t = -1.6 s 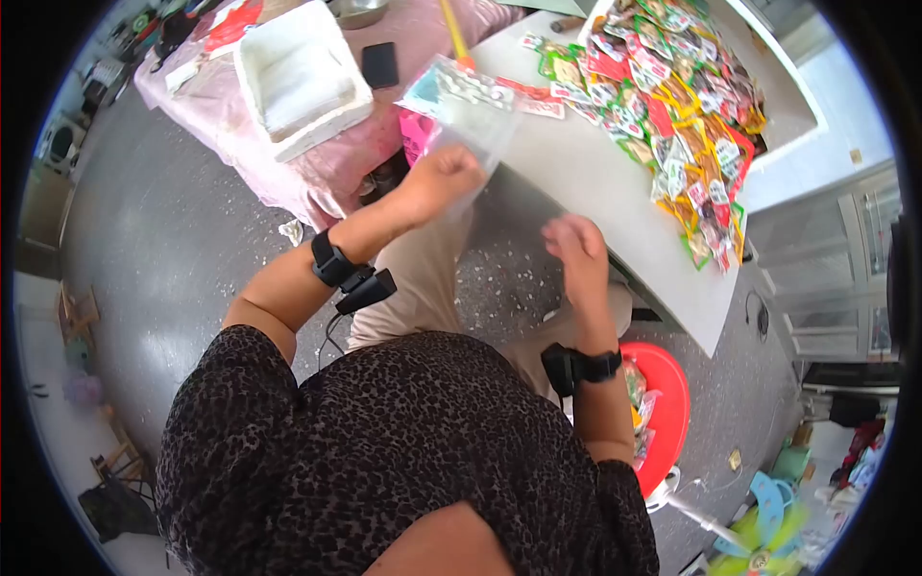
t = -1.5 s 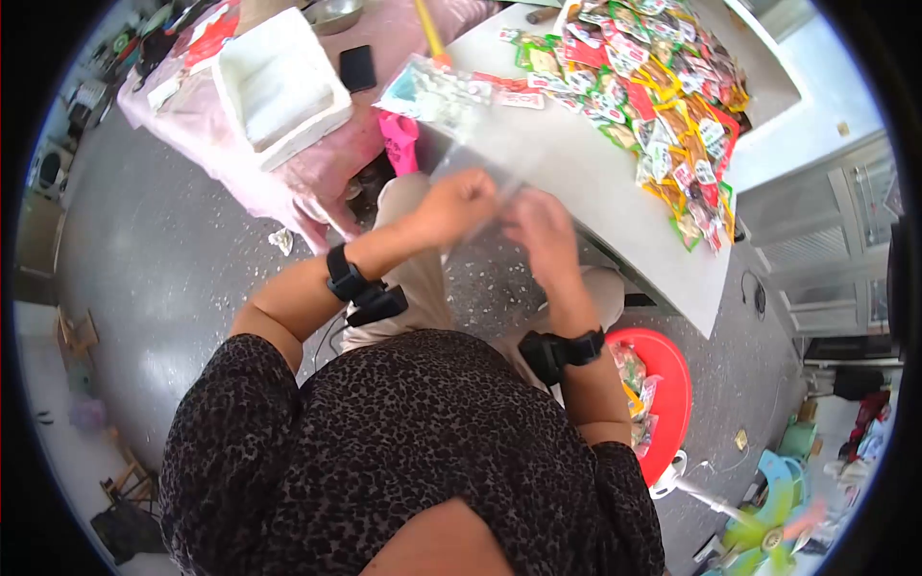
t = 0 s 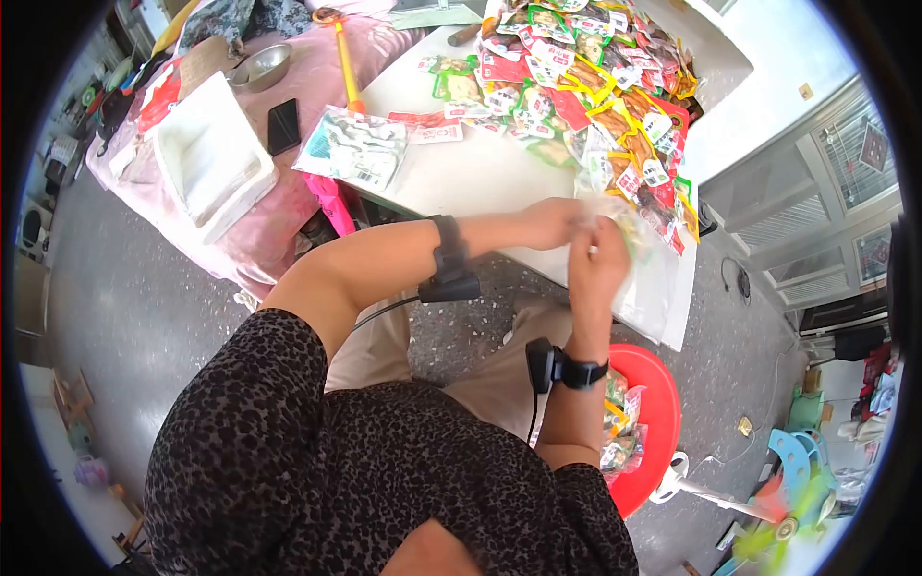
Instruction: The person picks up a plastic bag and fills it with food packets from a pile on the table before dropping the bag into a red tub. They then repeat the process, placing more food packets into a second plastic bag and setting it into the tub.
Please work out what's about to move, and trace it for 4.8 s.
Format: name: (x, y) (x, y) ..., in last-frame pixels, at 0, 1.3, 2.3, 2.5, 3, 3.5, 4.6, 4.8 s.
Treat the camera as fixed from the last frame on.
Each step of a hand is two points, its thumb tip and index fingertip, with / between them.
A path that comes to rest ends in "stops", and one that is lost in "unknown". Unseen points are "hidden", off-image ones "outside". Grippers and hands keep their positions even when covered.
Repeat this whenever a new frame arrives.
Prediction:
clear plastic bag: (628, 259) (601, 226) (577, 251) (570, 242) (579, 249) (555, 251) (572, 244) (570, 241)
yellow-edged food packet: hidden (560, 172) (508, 221) (507, 232) (519, 228) (518, 236) (582, 237) (584, 236)
left hand: (579, 233)/(581, 222) (537, 163)/(534, 156) (475, 214)/(481, 210) (480, 229)/(486, 221) (500, 222)/(508, 211) (500, 231)/(506, 222) (560, 193)/(561, 187) (583, 191)/(584, 190)
right hand: (589, 228)/(596, 222) (562, 216)/(566, 214) (555, 216)/(556, 216) (541, 219)/(543, 220) (539, 214)/(539, 217) (522, 211)/(526, 216) (539, 226)/(539, 223) (546, 227)/(544, 226)

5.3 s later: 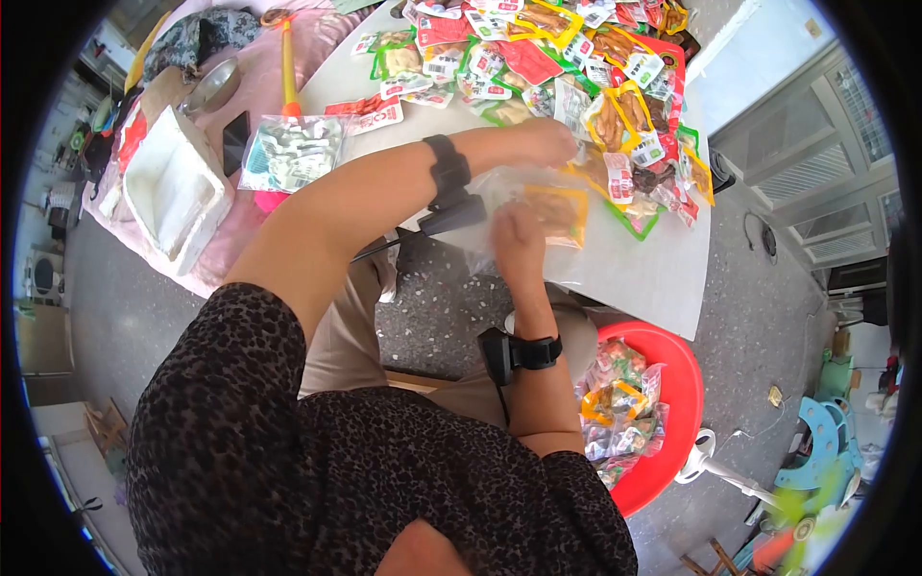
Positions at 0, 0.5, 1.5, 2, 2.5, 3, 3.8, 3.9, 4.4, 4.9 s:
clear plastic bag: (533, 223) (528, 225) (522, 238) (520, 244) (500, 245) (502, 245) (536, 233) (536, 234) (538, 232) (526, 238)
yellow-edged food packet: (550, 215) (543, 218) (540, 226) (536, 228) (523, 235) (527, 231) hidden hidden hidden hidden
yellow-edged food packet: (582, 163) (430, 174) (408, 209) (418, 227) (452, 245) (497, 249) (546, 235) (546, 235) (549, 233) (538, 240)
yellow-edged food packet: (612, 125) (612, 125) (612, 125) (612, 125) (612, 125) (612, 125) (612, 125) (612, 125) (619, 140) (493, 129)
left hand: (565, 161)/(565, 159) (397, 188)/(395, 176) (362, 224)/(377, 195) (380, 245)/(399, 217) (419, 257)/(437, 236) (432, 250)/(444, 230) (524, 171)/(537, 167) (559, 163)/(569, 157) (611, 133)/(615, 130) (461, 112)/(469, 97)
right hand: (501, 216)/(498, 216) (498, 212)/(495, 214) (488, 209)/(488, 213) (487, 213)/(495, 213) (452, 212)/(465, 217) (455, 211)/(467, 215) (490, 211)/(494, 213) (489, 213)/(492, 216) (490, 211)/(491, 201) (486, 211)/(488, 210)

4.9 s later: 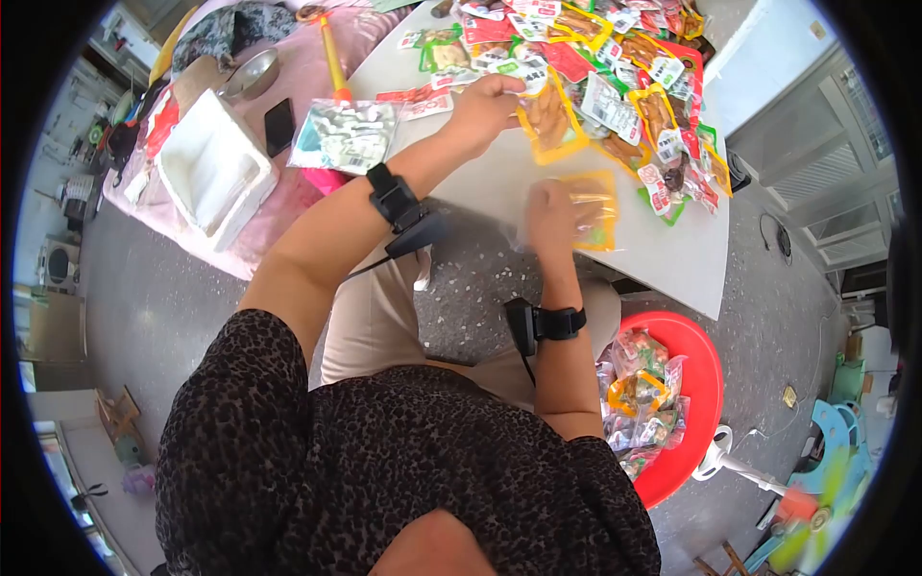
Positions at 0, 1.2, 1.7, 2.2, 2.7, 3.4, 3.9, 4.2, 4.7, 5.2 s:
clear plastic bag: (573, 213) (571, 213) (570, 214) (566, 213) (571, 215) (560, 215) (565, 213) (573, 215) (537, 216) (482, 250)
yellow-edged food packet: (547, 115) (450, 161) (450, 160) (434, 159) (472, 189) (534, 207) (560, 206) hidden hidden hidden
left hand: (520, 99)/(525, 86) (408, 154)/(397, 145) (413, 171)/(416, 156) (418, 163)/(420, 150) (443, 185)/(450, 166) (498, 210)/(510, 200) (508, 212)/(512, 215) (546, 203)/(562, 201) (495, 216)/(496, 215) (483, 183)/(487, 187)
right hand: (539, 188)/(540, 188) (533, 187)/(536, 186) (531, 187)/(533, 187) (529, 186)/(529, 189) (533, 180)/(536, 182) (506, 192)/(516, 195) (514, 192)/(523, 193) (524, 189)/(533, 188) (523, 175)/(527, 173) (470, 217)/(504, 170)

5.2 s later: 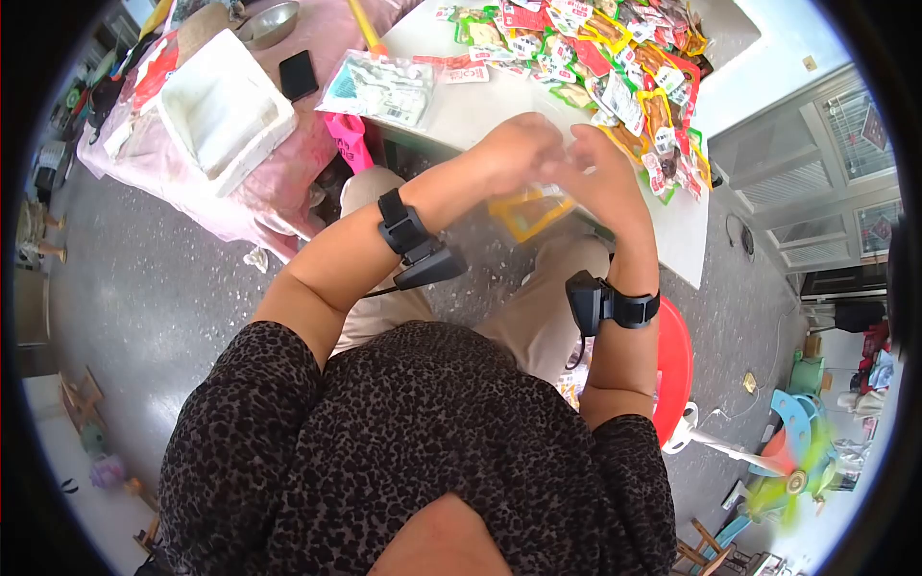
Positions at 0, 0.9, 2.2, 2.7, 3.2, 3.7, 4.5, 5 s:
clear plastic bag: (536, 199) (540, 248) (628, 400) (621, 368) hidden hidden hidden hidden
clear plastic bag: hidden hidden hidden hidden hidden hidden (257, 90) (505, 195)
left hand: (559, 139)/(560, 143) (515, 234)/(535, 222) (438, 229)/(437, 230) (439, 229)/(438, 228) (424, 204)/(426, 202) (242, 110)/(231, 101) (259, 93)/(262, 98) (515, 187)/(516, 187)
right hand: (555, 162)/(577, 132) (597, 232)/(589, 216) (642, 404)/(643, 409) (615, 390)/(613, 392) (617, 259)/(619, 254) (568, 237)/(570, 229) (567, 232)/(568, 224) (521, 180)/(519, 177)

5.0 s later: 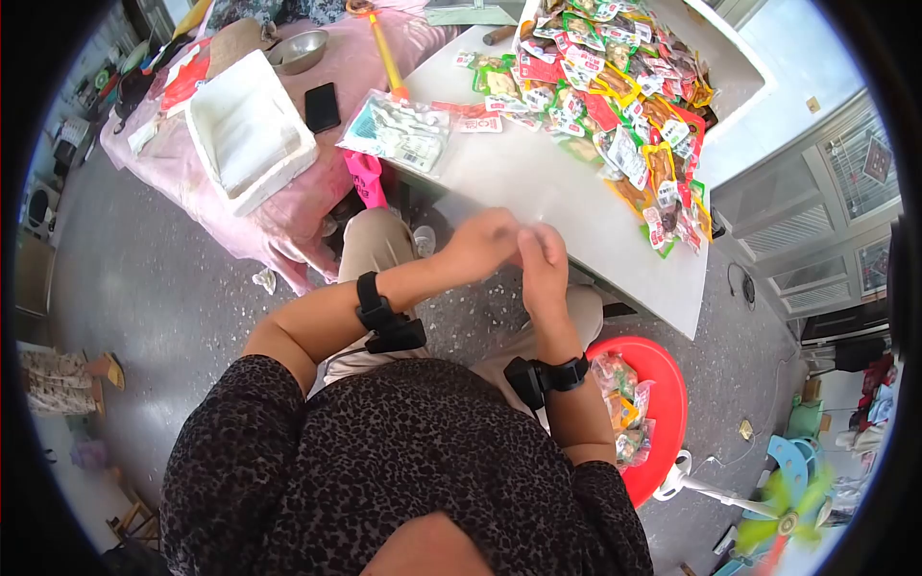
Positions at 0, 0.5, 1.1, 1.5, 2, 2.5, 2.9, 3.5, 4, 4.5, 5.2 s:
clear plastic bag: (507, 248) (585, 231) (598, 224) (597, 211) (598, 209) (599, 211) (599, 215) (601, 215) (595, 210) (596, 214) (597, 219)
red and white food packet: (470, 118) (470, 118) (470, 118) (470, 118) (474, 122) (499, 127) (531, 161) (532, 187) (537, 198) (562, 202) (602, 219)
left hand: (517, 240)/(518, 240) (560, 199)/(559, 201) (530, 178)/(528, 178) (456, 121)/(448, 101) (454, 119)/(449, 106) (485, 117)/(487, 108) (524, 141)/(529, 136) (522, 171)/(528, 166) (540, 185)/(542, 177) (528, 192)/(523, 179) (559, 177)/(564, 169)
right hand: (523, 234)/(522, 231) (616, 233)/(614, 232) (561, 193)/(564, 196) (563, 184)/(563, 187) (566, 186)/(566, 187) (567, 185)/(567, 187) (570, 187)/(570, 187) (568, 188)/(566, 188) (561, 185)/(558, 186) (565, 188)/(563, 186) (569, 187)/(567, 186)

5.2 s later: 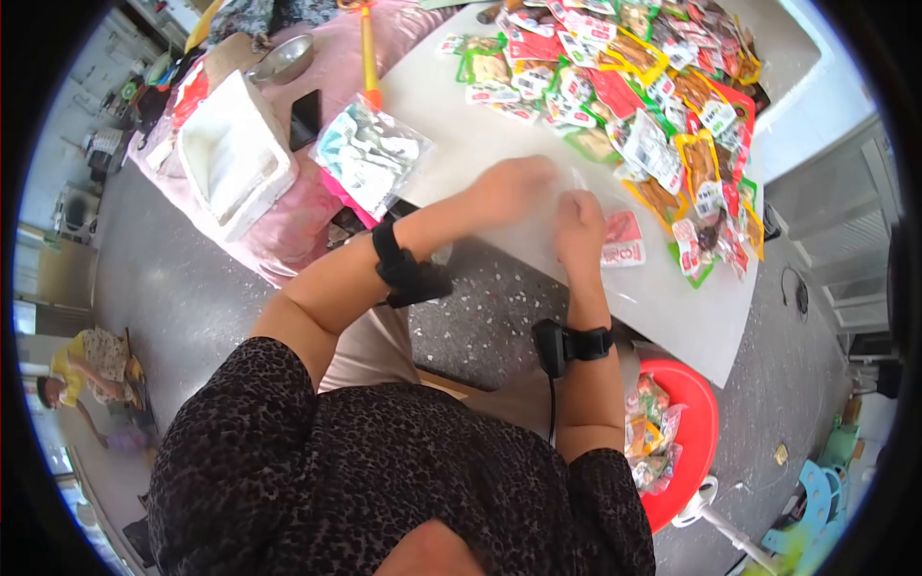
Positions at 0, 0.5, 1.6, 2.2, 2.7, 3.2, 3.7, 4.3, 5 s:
clear plastic bag: (602, 242) (595, 224) (606, 232) (604, 228) (603, 232) stops
red and white food packet: (534, 43) (534, 43) (534, 43) (544, 47) (491, 93) (497, 188) (493, 192) (481, 192) (500, 207)
left hand: (543, 191)/(552, 179) (648, 544)/(724, 564) (509, 63)/(510, 41) (522, 61)/(526, 41) (454, 79)/(454, 84) (451, 153)/(453, 131) (508, 187)/(511, 167) (510, 176)/(509, 174) (486, 159)/(480, 145)

